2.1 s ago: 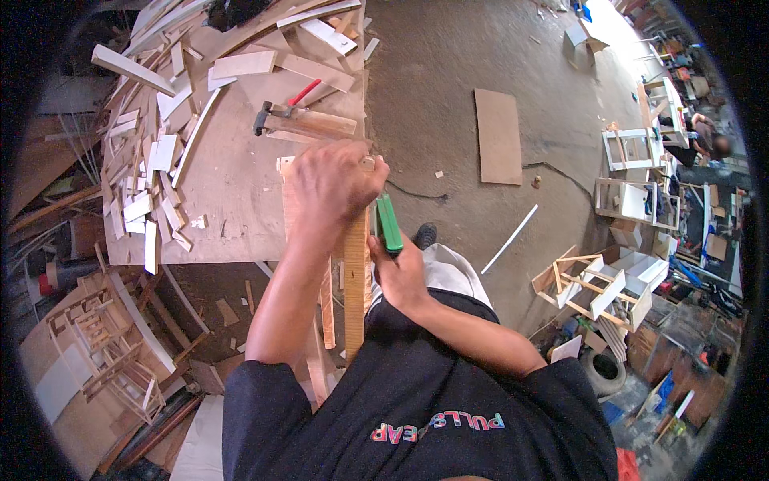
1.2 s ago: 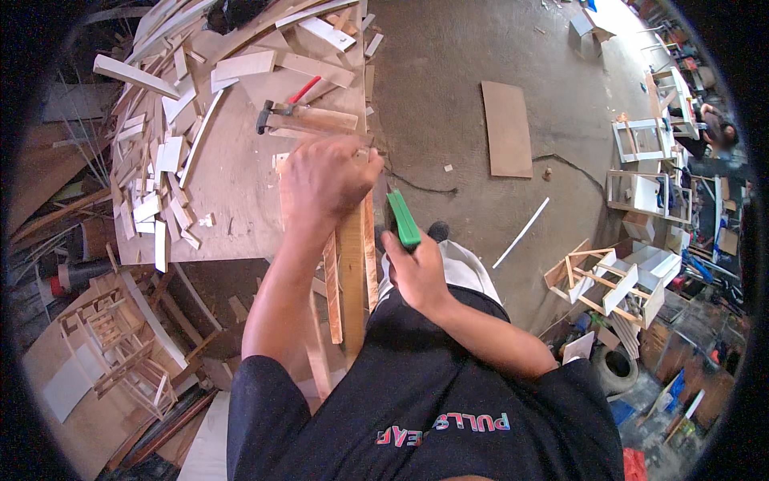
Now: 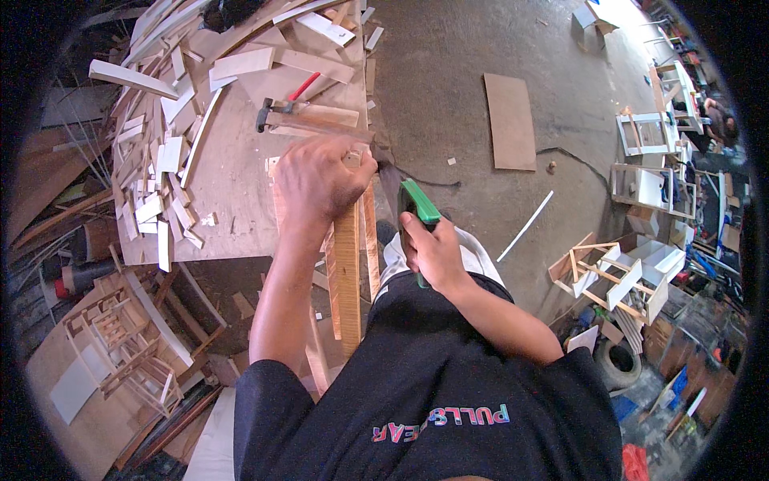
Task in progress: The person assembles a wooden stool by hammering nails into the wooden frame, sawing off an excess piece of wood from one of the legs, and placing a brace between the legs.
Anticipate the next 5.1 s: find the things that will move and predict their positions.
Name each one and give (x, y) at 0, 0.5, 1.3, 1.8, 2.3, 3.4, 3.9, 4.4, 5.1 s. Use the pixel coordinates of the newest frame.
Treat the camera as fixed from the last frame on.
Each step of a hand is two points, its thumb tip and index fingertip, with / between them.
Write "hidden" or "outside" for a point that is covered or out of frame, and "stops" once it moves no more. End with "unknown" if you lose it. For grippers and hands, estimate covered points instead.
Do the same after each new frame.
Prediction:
wooden stool frame with white top: (341, 250) (334, 243) (271, 213) (174, 254) (173, 212) (196, 251) (267, 222) (279, 207) (279, 204)
hand saw with green handle: (406, 195) (413, 183) (464, 107) (302, 30) (246, 36) (250, 59) stops
claw hammer with wooden handle: (300, 117) (300, 117) (300, 117) (300, 117) (300, 117) (300, 117) (300, 117) (300, 117) (268, 104)
left hand: (365, 154)/(349, 153) (354, 158)/(324, 135) (232, 267)/(224, 262) (162, 405)/(165, 376) (169, 369)/(158, 336) (141, 349)/(154, 327) (202, 260)/(206, 253) (293, 198)/(270, 204) (271, 138)/(248, 155)
right hand: (404, 216)/(407, 230) (420, 203)/(424, 221) (475, 167)/(483, 172) (361, 86)/(368, 76) (297, 51)/(278, 45) (234, 172)/(254, 170) (273, 161)/(294, 167) (289, 150)/(301, 150) (287, 105)/(288, 101)

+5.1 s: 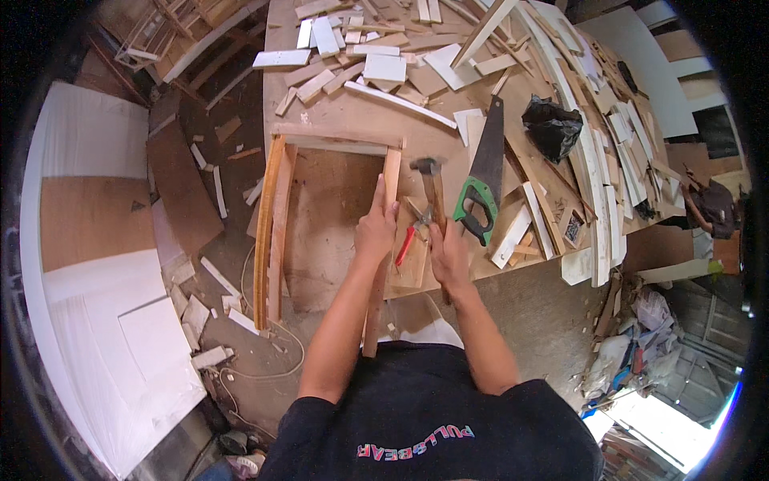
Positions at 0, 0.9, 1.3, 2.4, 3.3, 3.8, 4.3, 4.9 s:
wooden stool frame with white top: (327, 222) (333, 223) (331, 221) (331, 221) (334, 223) (329, 223) (330, 223) (300, 213)
claw hammer with wooden handle: (434, 198) (420, 171) (416, 163) (423, 151) (439, 156) (430, 167) (435, 187) (435, 187)
left hand: (396, 204)/(378, 177) (400, 204)/(383, 177) (398, 202)/(380, 177) (398, 201)/(382, 178) (398, 201)/(380, 186) (357, 276)/(351, 264) (263, 231)/(259, 232) (250, 217)/(240, 203)
right hand: (431, 227)/(436, 220) (423, 193)/(437, 192) (419, 200)/(432, 190) (420, 186)/(436, 184) (435, 180)/(444, 179) (432, 189)/(440, 176) (373, 277)/(384, 268) (331, 267)/(343, 268)

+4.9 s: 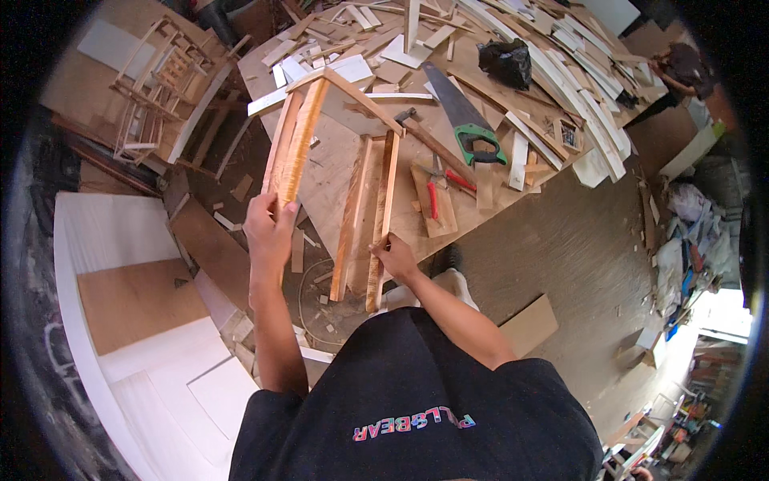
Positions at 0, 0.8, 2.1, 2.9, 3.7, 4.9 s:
wooden stool frame with white top: (330, 180) (359, 189) (360, 169) (334, 259) (339, 291) (343, 286)
hand saw with green handle: (463, 118) (463, 118) (462, 115) (512, 270) (438, 344) (406, 300)
left hand: (291, 200)/(279, 194) (406, 242)/(392, 209) (382, 146)/(362, 117) (339, 277)/(340, 234) (356, 306)/(370, 270) (436, 267)/(412, 249)
right hand: (374, 244)/(386, 242) (443, 248)/(444, 242) (465, 164)/(474, 149) (494, 316)/(494, 317) (413, 367)/(415, 363) (392, 306)/(378, 313)

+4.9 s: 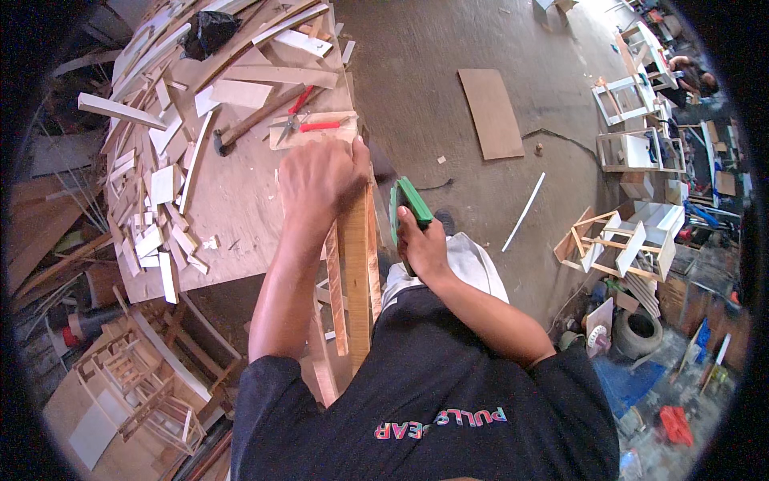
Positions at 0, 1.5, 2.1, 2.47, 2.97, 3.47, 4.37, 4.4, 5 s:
wooden stool frame with white top: (348, 253) (348, 250) (350, 251) (348, 251) (349, 248) (352, 246) (356, 256) (355, 259) (370, 251)
hand saw with green handle: (396, 192) (384, 191) (387, 200) (379, 174) (388, 193) (387, 177) (387, 171) (385, 171) (397, 213)
left hand: (361, 140)/(337, 163) (350, 148)/(333, 165) (343, 144)/(327, 160) (341, 144)/(325, 163) (341, 151)/(328, 169) (347, 145)/(331, 161) (345, 118)/(325, 127) stops
right hand: (399, 210)/(403, 229) (375, 212)/(381, 214) (382, 220)/(386, 222) (374, 209)/(379, 208) (380, 219)/(385, 230) (385, 201)/(390, 213) (383, 184)/(388, 195) (382, 183)/(388, 194) (397, 239)/(398, 242)

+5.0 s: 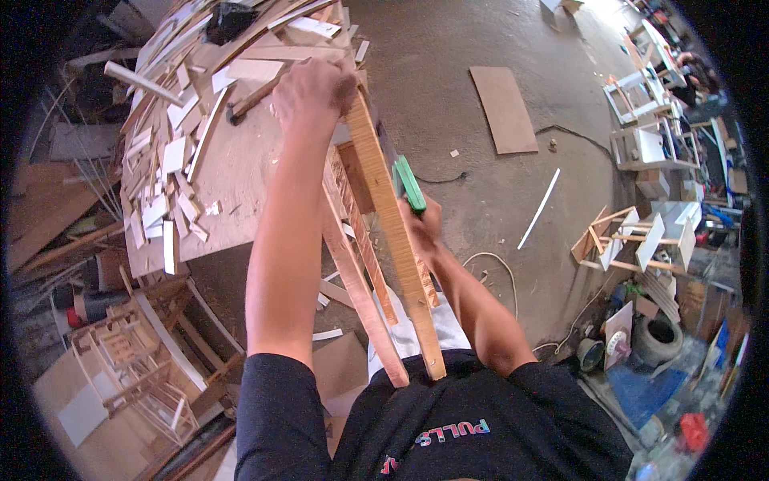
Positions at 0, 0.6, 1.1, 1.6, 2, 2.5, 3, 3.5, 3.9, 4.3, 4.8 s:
hand saw with green handle: (399, 171) (407, 167) (408, 171) (406, 167) (404, 180) (417, 167) (411, 167) (429, 212) (417, 162) (408, 161) (414, 153)
left hand: (342, 64)/(325, 77) (343, 67)/(323, 84) (351, 71)/(335, 88) (349, 71)/(332, 88) (352, 73)/(335, 91) (363, 70)/(341, 89) (366, 69)/(346, 88) (361, 76)/(340, 91) (359, 75)/(339, 92) (362, 75)/(342, 92) (369, 73)/(349, 90)
right hand: (398, 196)/(400, 203) (407, 197)/(412, 201) (402, 200)/(406, 206) (398, 198)/(404, 208) (402, 208)/(408, 219) (411, 201)/(417, 214) (410, 205)/(415, 212) (422, 246)/(424, 249) (411, 199)/(417, 204) (403, 197)/(408, 202) (405, 184)/(412, 194)

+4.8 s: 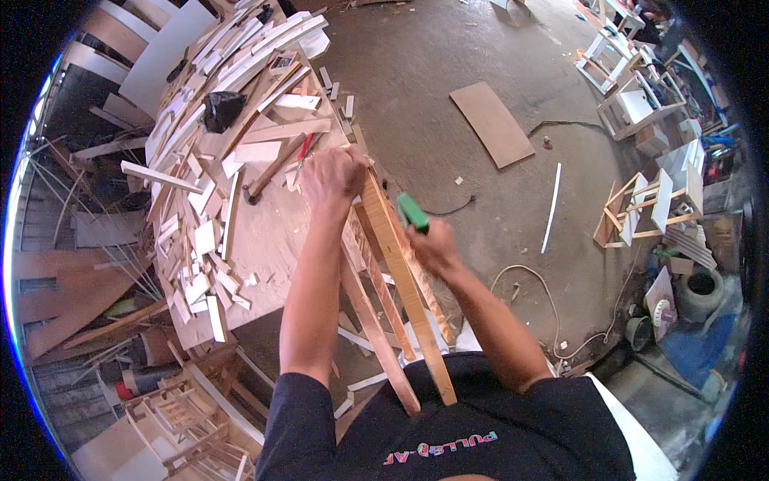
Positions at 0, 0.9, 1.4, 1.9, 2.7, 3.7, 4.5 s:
wooden stool frame with white top: (379, 247) (382, 250) (372, 250) (376, 253) (384, 246) (364, 257) (363, 253)
hand saw with green handle: (405, 202) (395, 185) (387, 187) (392, 199) (399, 178) (395, 213) (392, 207)
left hand: (347, 148)/(337, 165) (359, 151)/(348, 166) (351, 149)/(342, 167) (347, 154)/(335, 170) (352, 155)/(344, 170) (334, 163)/(329, 176) (332, 160)/(326, 177)
right hand: (404, 230)/(414, 237) (395, 209)/(404, 215) (391, 204)/(401, 210) (390, 214)/(400, 222) (395, 205)/(405, 214) (389, 228)/(400, 240) (391, 222)/(401, 230)

